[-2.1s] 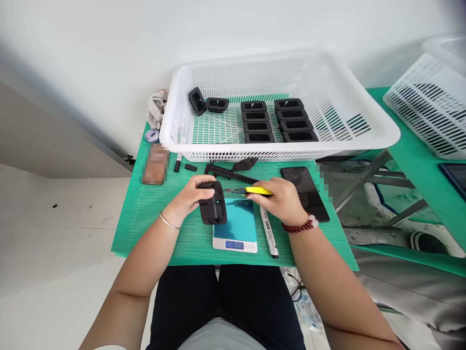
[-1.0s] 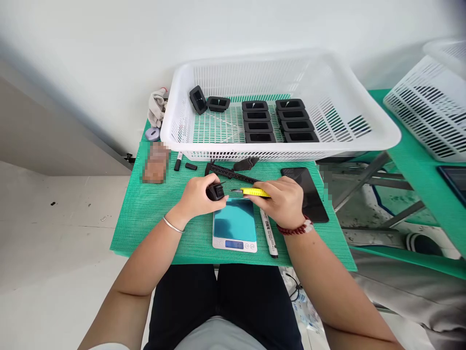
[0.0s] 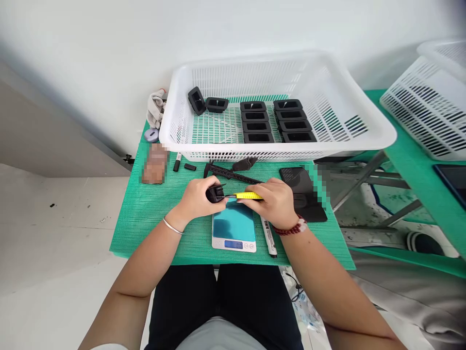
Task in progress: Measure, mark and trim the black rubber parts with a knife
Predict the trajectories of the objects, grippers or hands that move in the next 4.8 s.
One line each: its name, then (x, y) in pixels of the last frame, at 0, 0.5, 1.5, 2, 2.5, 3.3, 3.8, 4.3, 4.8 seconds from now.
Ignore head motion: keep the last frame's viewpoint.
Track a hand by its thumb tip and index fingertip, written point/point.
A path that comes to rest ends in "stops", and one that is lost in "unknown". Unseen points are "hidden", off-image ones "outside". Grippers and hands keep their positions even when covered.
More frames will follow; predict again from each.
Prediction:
black rectangular rubber part: (215, 193) (214, 193) (214, 194) (217, 193) (225, 181) (217, 173) (216, 172) (221, 172) (223, 178)
yellow utility knife: (246, 195) (251, 193) (255, 194) (255, 191) (270, 181) (264, 183) stops
left hand: (225, 200)/(217, 193) (226, 200)/(216, 193) (230, 206)/(219, 195) (229, 207)/(225, 192) (224, 193)/(215, 175) (217, 181)/(207, 173) (215, 181)/(206, 172) (218, 185)/(216, 169) (225, 193)/(222, 168)
right hand: (237, 201)/(247, 193) (241, 197)/(249, 190) (243, 198)/(249, 191) (244, 197)/(250, 191) (259, 183)/(261, 182) (254, 182)/(260, 181) (254, 181)/(258, 182) (254, 183)/(257, 183) (252, 183)/(254, 184)

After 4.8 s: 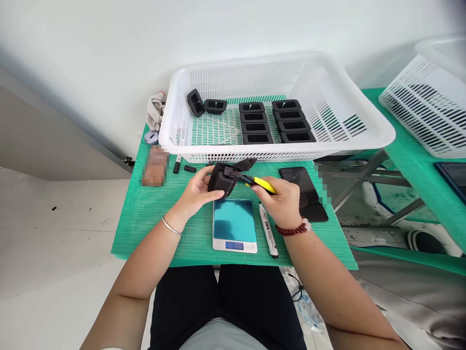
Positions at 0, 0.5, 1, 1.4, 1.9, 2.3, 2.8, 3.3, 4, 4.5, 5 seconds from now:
left hand: (224, 194)/(221, 169) (223, 194)/(220, 169) (223, 194)/(219, 168) (223, 194)/(219, 169) (223, 195)/(219, 169) (223, 194)/(219, 169) (223, 195)/(220, 169) (224, 195)/(220, 170) (224, 192)/(218, 167) (225, 193)/(220, 168) (218, 187)/(212, 171)

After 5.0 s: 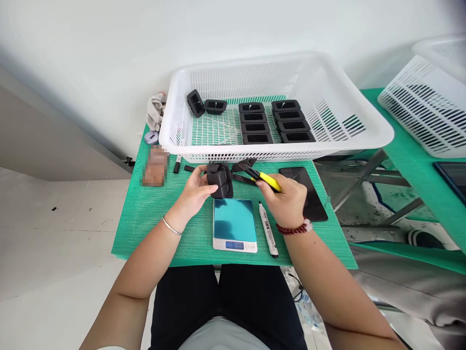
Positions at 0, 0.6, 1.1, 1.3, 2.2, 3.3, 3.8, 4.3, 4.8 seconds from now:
black rectangular rubber part: (220, 181) (201, 174) (208, 174) (207, 176) (215, 177) (201, 165) (206, 167) (200, 172) (208, 180)
yellow utility knife: (267, 179) (246, 186) (254, 181) (254, 182) (259, 186) (242, 186) (237, 190) (241, 188) (241, 188)
black caliper: (240, 179) (240, 179) (240, 179) (240, 179) (240, 179) (240, 179) (240, 179) (247, 172) (248, 189)
left hand: (218, 186)/(212, 171) (198, 173)/(199, 166) (207, 174)/(202, 167) (207, 175)/(202, 170) (209, 169)/(220, 175) (197, 163)/(204, 162) (207, 175)/(200, 158) (194, 176)/(199, 161) (197, 168)/(206, 164)
right hand: (256, 180)/(261, 180) (238, 190)/(248, 187) (247, 184)/(254, 184) (245, 186)/(251, 185) (246, 187)/(251, 185) (238, 189)/(243, 181) (239, 187)/(240, 180) (248, 180)/(260, 175) (255, 191)/(261, 180)

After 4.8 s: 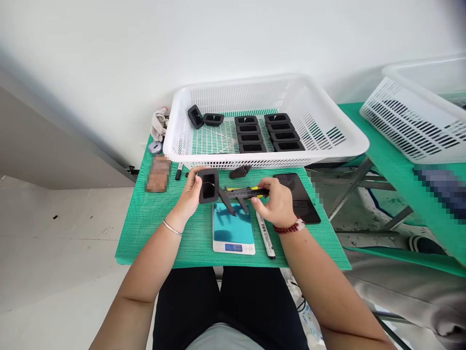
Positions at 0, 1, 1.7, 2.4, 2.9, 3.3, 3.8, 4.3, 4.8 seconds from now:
black caliper: (245, 193) (231, 198) (232, 192) (230, 198) (231, 198) (232, 196) (237, 190) (235, 189) (228, 193)
left hand: (198, 174)/(207, 171) (202, 178)/(217, 174) (192, 171)/(207, 169) (202, 178)/(217, 175) (207, 183)/(218, 175) (196, 173)/(208, 170) (191, 171)/(205, 166) (195, 173)/(205, 170) (197, 176)/(207, 174)
right hand: (251, 196)/(257, 185) (237, 205)/(242, 189) (242, 201)/(234, 181) (234, 205)/(233, 192) (238, 202)/(235, 185) (236, 201)/(239, 194) (241, 194)/(254, 198) (243, 194)/(250, 186) (246, 197)/(245, 186)

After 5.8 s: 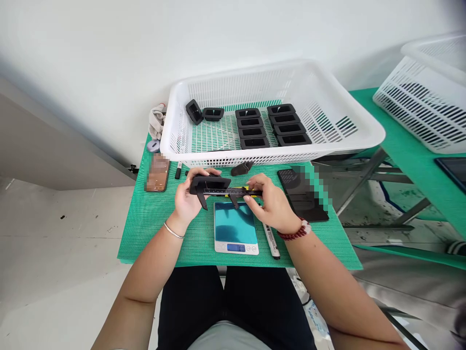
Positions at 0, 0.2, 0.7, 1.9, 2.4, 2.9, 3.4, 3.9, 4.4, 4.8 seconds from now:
black caliper: (226, 192) (226, 192) (246, 175) (244, 175) (248, 177) (253, 175) (247, 176) (246, 179) (244, 178) (248, 183)
left hand: (191, 176)/(205, 176) (193, 176)/(205, 175) (188, 179)/(202, 173) (200, 188)/(204, 168) (204, 191)/(204, 169) (194, 178)/(209, 169) (185, 170)/(214, 171) (183, 173)/(210, 173) (200, 174)/(212, 190) (211, 178)/(212, 195)
right hand: (245, 196)/(249, 186) (244, 196)/(247, 186) (256, 188)/(273, 174) (249, 188)/(257, 179) (250, 187)/(261, 184) (255, 185)/(263, 185) (252, 186)/(259, 180) (250, 189)/(261, 186) (249, 189)/(256, 181) (249, 190)/(264, 190)

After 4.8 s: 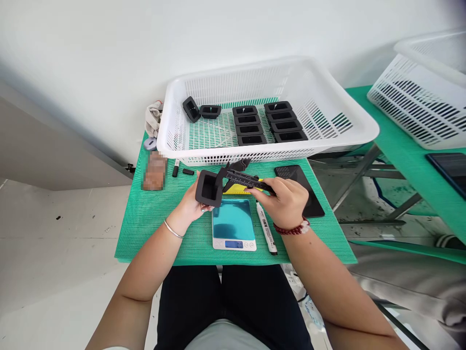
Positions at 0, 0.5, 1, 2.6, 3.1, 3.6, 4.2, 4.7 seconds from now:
black rectangular rubber part: (209, 189) (225, 186) (234, 193) (208, 184) (223, 185) stops
black caliper: (245, 180) (260, 168) (248, 178) stops
dark folded sandpaper piece: (239, 165) (239, 165) (239, 165) (246, 182) (233, 199) (236, 189) (234, 195) (231, 197)
left hand: (208, 175)/(209, 192) (216, 184)/(221, 180) (229, 198)/(227, 185) (196, 172)/(198, 175) (220, 184)/(215, 176) (218, 184)/(215, 175) (219, 186)/(214, 174) (221, 187)/(218, 174)
right hand: (246, 187)/(261, 187) (260, 181)/(267, 178) (248, 186)/(260, 187) (247, 181)/(253, 178) (237, 196)/(242, 190) (239, 186)/(247, 183) (232, 195)/(233, 196) (232, 196)/(235, 201)

